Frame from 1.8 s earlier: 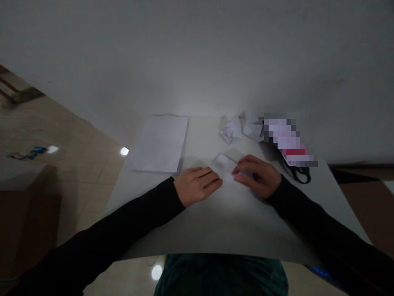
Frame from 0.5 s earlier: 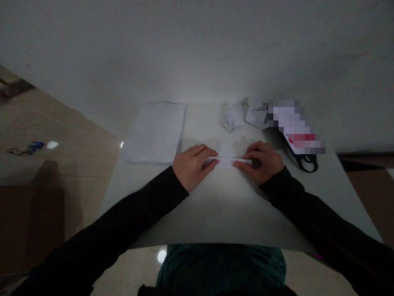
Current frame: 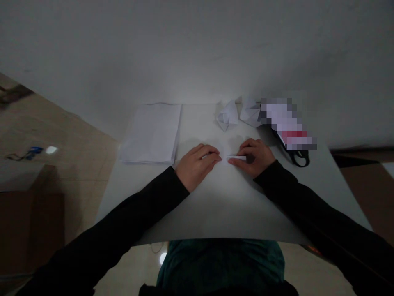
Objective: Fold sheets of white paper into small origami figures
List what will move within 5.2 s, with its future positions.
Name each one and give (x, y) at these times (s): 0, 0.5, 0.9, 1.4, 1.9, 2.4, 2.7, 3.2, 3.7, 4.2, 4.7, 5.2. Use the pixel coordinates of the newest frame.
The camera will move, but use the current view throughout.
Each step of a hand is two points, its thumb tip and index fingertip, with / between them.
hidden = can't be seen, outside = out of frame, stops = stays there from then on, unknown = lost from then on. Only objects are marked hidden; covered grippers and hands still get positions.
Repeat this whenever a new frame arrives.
folded white paper: (224, 156) (219, 154) (218, 156) (216, 157) (219, 157) (219, 153) (218, 154) (218, 155) (220, 157) (219, 158) (218, 162) (228, 157)
left hand: (217, 161)/(220, 160) (218, 177)/(225, 167) (212, 173)/(214, 160) (215, 177)/(215, 166) (204, 173)/(199, 172) (213, 163)/(208, 160) (214, 163)/(208, 155) (218, 172)/(210, 136) (218, 164)/(214, 162) (207, 158)/(206, 157) (210, 162)/(208, 163) (210, 164)/(211, 156)
right hand: (228, 160)/(236, 160) (227, 160)/(237, 160) (228, 159)/(236, 155) (234, 174)/(220, 168) (252, 164)/(241, 164) (226, 165)/(228, 157) (224, 164)/(226, 156) (223, 165)/(227, 142) (226, 165)/(229, 159) (237, 160)/(237, 153) (237, 163)/(238, 158) (247, 148)/(261, 144)

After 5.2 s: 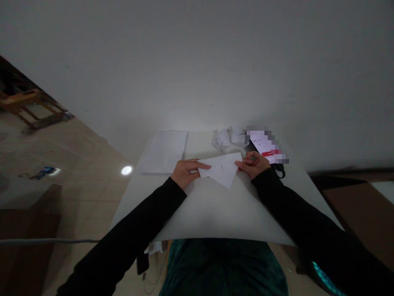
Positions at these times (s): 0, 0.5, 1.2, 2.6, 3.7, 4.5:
folded white paper: (222, 169) (219, 173) (220, 172) (221, 158) (207, 153) (205, 154)
left hand: (209, 173)/(210, 168) (205, 181)/(208, 176) (207, 175)/(209, 168) (205, 163)/(198, 166) (209, 154)/(201, 176) (207, 156)/(202, 178)
right hand: (236, 162)/(247, 160) (231, 168)/(236, 166) (231, 169)/(232, 166) (236, 163)/(240, 164) (219, 154)/(212, 165) (212, 157)/(215, 170)

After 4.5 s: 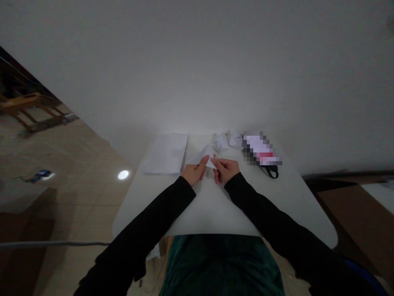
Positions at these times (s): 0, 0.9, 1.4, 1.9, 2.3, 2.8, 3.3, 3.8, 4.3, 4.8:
left hand: (207, 156)/(202, 177) (205, 154)/(216, 161) (197, 148)/(200, 151) (197, 149)/(196, 144) (194, 148)/(194, 153) (199, 154)/(197, 162) (200, 157)/(203, 159) (196, 153)/(196, 138) (210, 165)/(205, 145) (210, 164)/(206, 146)
right hand: (212, 157)/(214, 170) (213, 163)/(211, 164) (219, 158)/(217, 161) (222, 158)/(223, 156) (222, 158)/(221, 156) (222, 158)/(220, 154) (226, 154)/(224, 151) (225, 155)/(225, 153) (215, 164)/(216, 163) (211, 167)/(210, 165)

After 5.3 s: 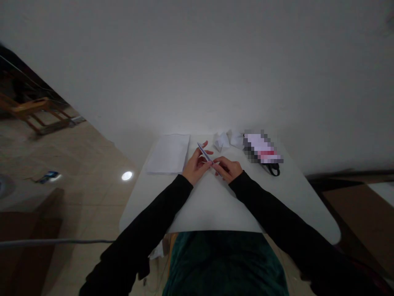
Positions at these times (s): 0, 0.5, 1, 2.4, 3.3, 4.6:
folded white paper: (206, 155) (217, 164) (222, 168) (209, 155) (218, 171) (222, 175)
left hand: (212, 163)/(207, 143) (221, 176)/(220, 149) (219, 171)/(225, 154) (209, 156)/(203, 153) (215, 165)/(215, 160) (219, 170)/(218, 165)
right hand: (213, 165)/(213, 165) (217, 165)/(217, 163) (220, 162)/(220, 160) (223, 170)/(212, 156) (220, 158)/(218, 156) (222, 159)/(223, 160)

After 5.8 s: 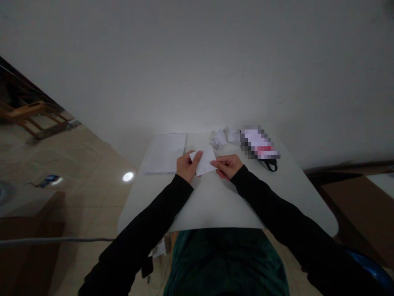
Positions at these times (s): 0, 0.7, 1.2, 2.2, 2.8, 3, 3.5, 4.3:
folded white paper: (205, 160) (212, 160) (212, 165) (207, 166) (209, 166) (210, 172) (212, 183) (210, 182)
left hand: (202, 153)/(202, 158) (210, 158)/(205, 147) (214, 165)/(209, 159) (202, 161)/(207, 162) (199, 166)/(205, 167) (203, 168)/(210, 166) (209, 173)/(211, 171) (205, 187)/(206, 186)
right hand: (211, 161)/(217, 171) (218, 154)/(217, 160) (214, 159)/(213, 160) (212, 179)/(210, 181) (213, 176)/(213, 183) (218, 169)/(214, 172) (208, 173)/(214, 172) (216, 186)/(217, 184)

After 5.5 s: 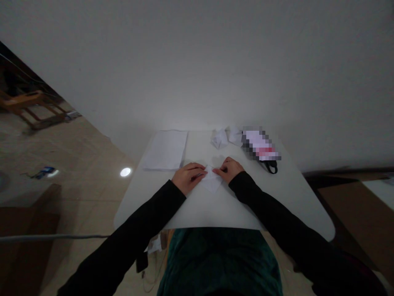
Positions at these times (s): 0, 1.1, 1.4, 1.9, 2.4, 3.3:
folded white paper: (212, 178) (206, 175) (210, 178) (209, 179) (206, 178) (218, 168)
left hand: (203, 176)/(207, 175) (197, 184)/(208, 180) (194, 187)/(208, 176) (188, 190)/(201, 180) (199, 172)/(204, 176) (211, 166)/(202, 147)
right hand: (214, 170)/(221, 175) (208, 180)/(207, 180) (216, 180)/(215, 182) (221, 182)/(222, 180) (207, 186)/(207, 175) (221, 163)/(231, 156)

